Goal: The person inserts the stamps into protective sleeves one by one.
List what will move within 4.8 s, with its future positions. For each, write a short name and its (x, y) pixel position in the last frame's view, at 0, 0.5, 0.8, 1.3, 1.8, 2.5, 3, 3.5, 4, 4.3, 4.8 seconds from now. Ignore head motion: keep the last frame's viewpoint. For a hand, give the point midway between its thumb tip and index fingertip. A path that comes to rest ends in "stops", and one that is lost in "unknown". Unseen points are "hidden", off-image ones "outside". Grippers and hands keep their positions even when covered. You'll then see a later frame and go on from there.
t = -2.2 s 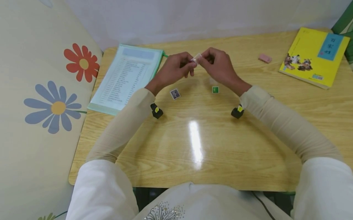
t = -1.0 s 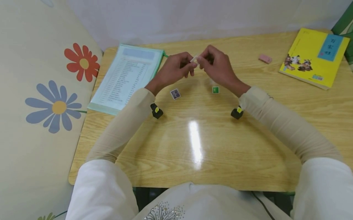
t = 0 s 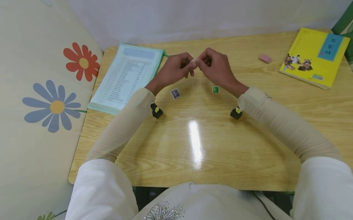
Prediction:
pale orange stamp: (194, 62) (194, 61) (194, 63) (193, 64) (188, 60) (190, 65) (192, 81) (192, 89) stops
clear plastic stamp sleeve: (193, 63) (193, 63) (193, 64) (192, 65) (188, 61) (190, 66) (192, 81) (192, 89) stops
left hand: (184, 67) (184, 66) (184, 67) (183, 68) (178, 62) (179, 68) (177, 67) (180, 71) (189, 71) (199, 74) (204, 76)
right hand: (186, 62) (187, 61) (185, 64) (185, 64) (186, 70) (182, 67) (185, 80) (186, 81) (202, 89) (203, 90) (207, 90)

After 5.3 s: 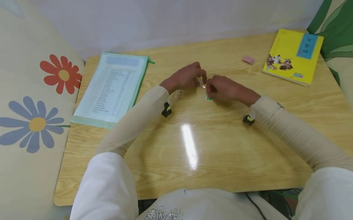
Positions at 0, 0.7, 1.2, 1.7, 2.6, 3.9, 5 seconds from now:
green stamp: (208, 98) (208, 90) (203, 81) (203, 81) (199, 76) (202, 63) (199, 65)
clear plastic stamp sleeve: (203, 85) (203, 83) (199, 80) (200, 80) (199, 71) (198, 67) (196, 67)
left hand: (191, 84) (190, 82) (189, 81) (190, 80) (189, 68) (186, 70) (185, 70)
right hand: (197, 95) (198, 88) (194, 79) (194, 77) (192, 73) (195, 60) (190, 64)

